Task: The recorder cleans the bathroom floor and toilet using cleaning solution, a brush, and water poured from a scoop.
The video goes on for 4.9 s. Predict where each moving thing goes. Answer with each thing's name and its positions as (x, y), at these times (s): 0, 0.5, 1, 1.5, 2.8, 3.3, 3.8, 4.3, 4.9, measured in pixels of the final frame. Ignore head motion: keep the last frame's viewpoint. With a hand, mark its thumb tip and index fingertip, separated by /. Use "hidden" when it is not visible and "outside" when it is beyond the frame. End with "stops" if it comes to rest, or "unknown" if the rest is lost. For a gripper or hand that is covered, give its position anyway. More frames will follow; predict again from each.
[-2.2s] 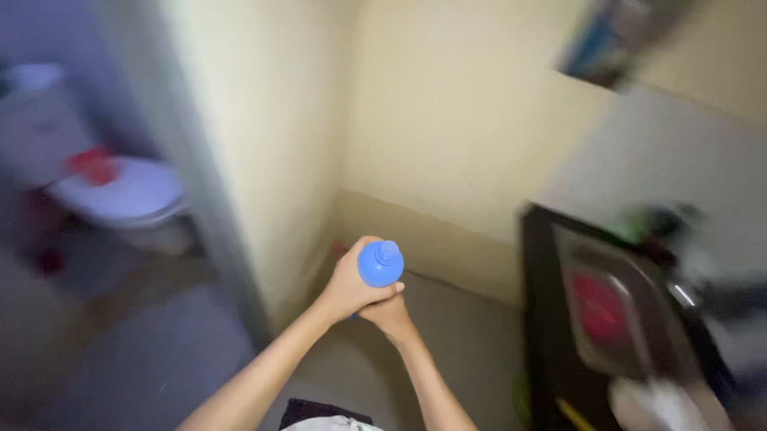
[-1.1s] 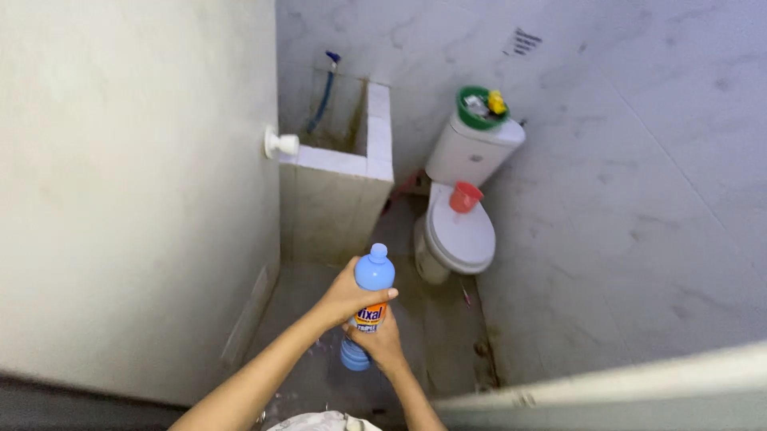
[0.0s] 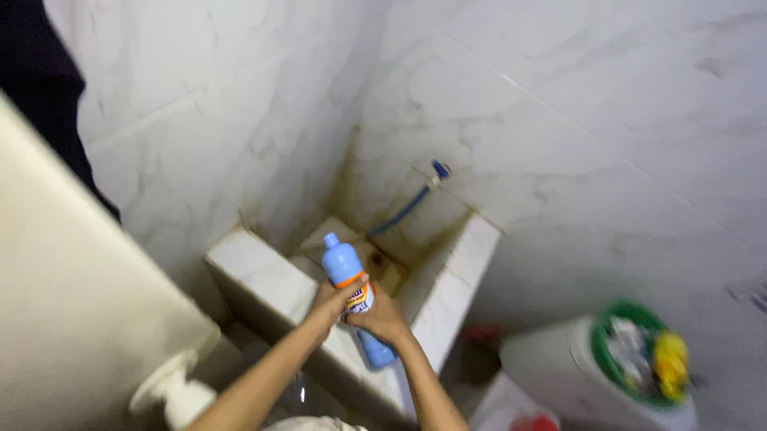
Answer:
blue cleaner bottle with orange label: (358, 303) (345, 256) (380, 257) (378, 283) (387, 254) (380, 253) (379, 244) (362, 252) (396, 265)
left hand: (364, 279)/(362, 283) (343, 234)/(340, 242) (385, 235)/(376, 246) (379, 260)/(373, 271) (396, 235)/(380, 248) (394, 237)/(384, 250) (400, 232)/(387, 239) (384, 242)/(375, 251) (417, 257)/(406, 265)
right hand: (346, 320)/(358, 300) (338, 265)/(336, 253) (375, 257)/(372, 265) (370, 283)/(366, 288) (382, 249)/(378, 255) (375, 239)/(367, 248) (376, 231)/(368, 236) (360, 240)/(352, 244) (394, 252)/(384, 257)

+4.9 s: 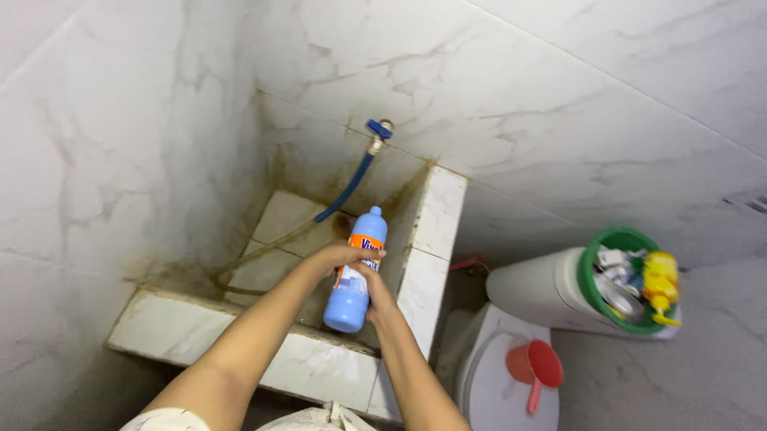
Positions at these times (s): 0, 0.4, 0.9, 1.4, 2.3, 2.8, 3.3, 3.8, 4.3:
blue cleaner bottle with orange label: (358, 271) (369, 272) (357, 271) (323, 245) (340, 287) (325, 282) (303, 298) (306, 301) (366, 302)
left hand: (382, 256)/(372, 261) (395, 257)/(386, 261) (381, 259)/(371, 265) (337, 225)/(326, 231) (367, 276)/(357, 277) (356, 277)/(345, 277) (329, 302)/(318, 308) (314, 272)/(311, 294) (356, 273)/(363, 281)
right hand: (351, 261)/(342, 265) (363, 262)/(354, 264) (347, 264)/(344, 263) (310, 246)/(307, 246) (339, 274)/(328, 278) (332, 264)/(318, 265) (309, 281)/(289, 278) (306, 280)/(293, 291) (354, 297)/(357, 301)

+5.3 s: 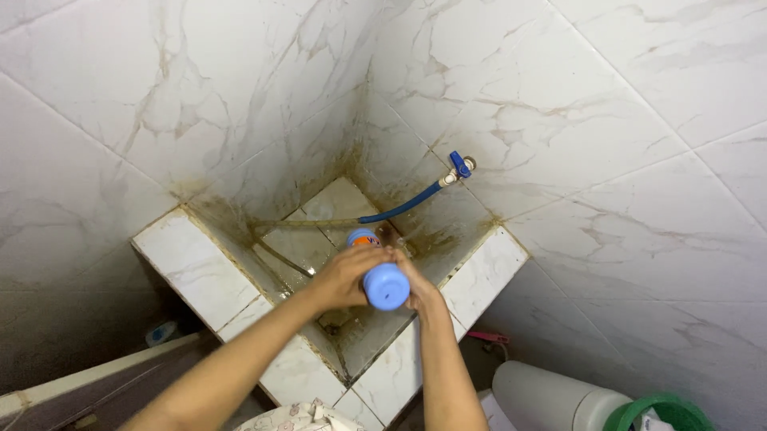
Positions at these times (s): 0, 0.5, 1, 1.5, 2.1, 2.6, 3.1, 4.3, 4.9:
blue cleaner bottle with orange label: (375, 266) (374, 178) (389, 146) (384, 145) (319, 150) (337, 165) (336, 164) (350, 164) (367, 190)
left hand: (380, 298)/(391, 256) (388, 196)/(381, 143) (397, 175)/(404, 114) (391, 173)/(393, 108) (366, 151)/(350, 103) (350, 148)/(337, 132) (332, 179)/(331, 147) (343, 180)/(338, 145) (357, 208)/(363, 168)
right hand: (395, 247)/(382, 252) (358, 206)/(361, 182) (364, 166)/(383, 154) (369, 161)/(388, 145) (306, 156)/(315, 142) (331, 159)/(343, 150) (326, 153)/(334, 141) (348, 156)/(356, 147) (359, 190)/(371, 173)

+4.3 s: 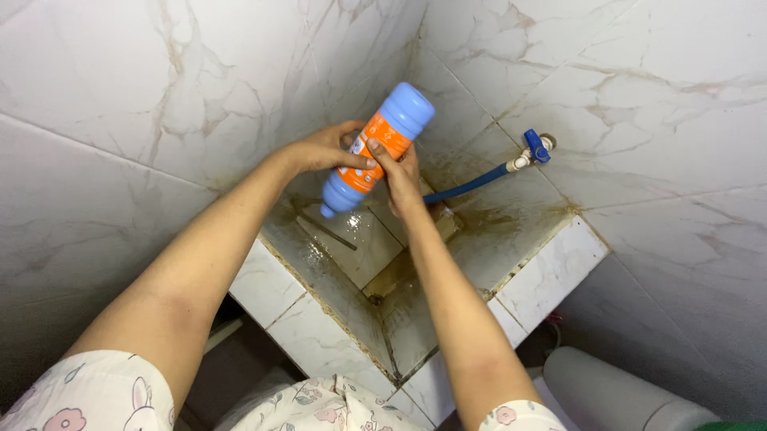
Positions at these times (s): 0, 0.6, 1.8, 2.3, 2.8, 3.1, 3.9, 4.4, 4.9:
blue cleaner bottle with orange label: (378, 148) (397, 178) (440, 203) (444, 211) (428, 208) (437, 209) (499, 233) (510, 254) (507, 263)
left hand: (370, 167)/(364, 124) (385, 197)/(391, 151) (424, 219)/(439, 177) (427, 229)/(439, 188) (410, 228)/(426, 185) (418, 228)/(434, 184) (477, 246)/(496, 202) (486, 264)/(510, 222) (487, 278)/(512, 236)
right hand: (376, 141)/(385, 129) (388, 181)/(402, 159) (421, 215)/(456, 180) (420, 225)/(456, 192) (403, 221)/(430, 191) (412, 223)/(442, 198) (476, 248)/(511, 221) (487, 269)/(521, 241) (483, 277)/(516, 248)

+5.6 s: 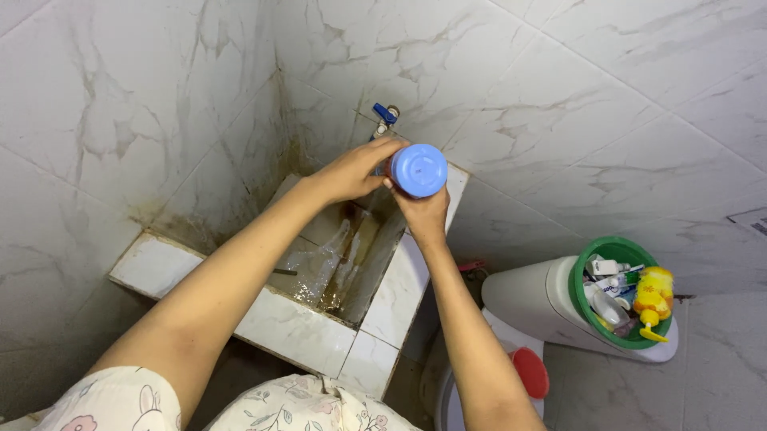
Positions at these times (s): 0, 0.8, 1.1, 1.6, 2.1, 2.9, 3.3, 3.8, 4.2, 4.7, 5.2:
blue cleaner bottle with orange label: (413, 172) (411, 171) (412, 171) (411, 170) (412, 170) (470, 226) (476, 218) (434, 171) (407, 140) (413, 153) (470, 216)
left hand: (390, 186)/(409, 146) (386, 183)/(405, 145) (386, 183)/(405, 145) (384, 184)/(405, 146) (383, 185)/(403, 145) (325, 160)/(318, 137) (298, 190)/(294, 172) (372, 181)/(369, 158) (395, 167)/(395, 124) (392, 179)/(391, 135) (450, 195)/(458, 153)
right hand: (386, 181)/(417, 164) (384, 181)/(414, 160) (384, 182)/(415, 160) (383, 182)/(414, 161) (384, 183)/(416, 162) (498, 231)/(487, 218) (487, 211)/(509, 219) (420, 167)/(470, 161) (381, 149)/(427, 128) (386, 161)/(419, 146) (497, 215)/(486, 206)

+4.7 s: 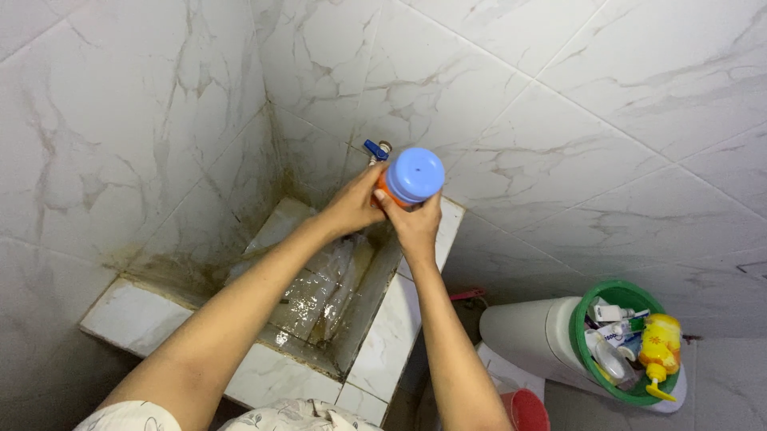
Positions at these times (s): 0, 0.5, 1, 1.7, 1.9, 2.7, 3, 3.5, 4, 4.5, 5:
blue cleaner bottle with orange label: (409, 182) (466, 245) (464, 291) (434, 318) (413, 322) (419, 352) (419, 366) (390, 380) (359, 393) (363, 395) (349, 380)
left hand: (387, 209)/(386, 162) (445, 232)/(453, 188) (449, 296)/(431, 272) (467, 287)/(456, 292) (443, 283)/(436, 295) (435, 328)/(423, 334) (438, 349)/(421, 341) (418, 421)/(405, 361) outside/(367, 388) outside/(356, 371) outside
right hand: (379, 192)/(415, 175) (497, 247)/(486, 235) (508, 320)/(487, 299) (476, 376)/(461, 347) (460, 317)/(428, 311) (437, 349)/(419, 350) (436, 370)/(424, 361) (368, 409)/(408, 360) (335, 420)/(370, 389) outside/(379, 403) outside

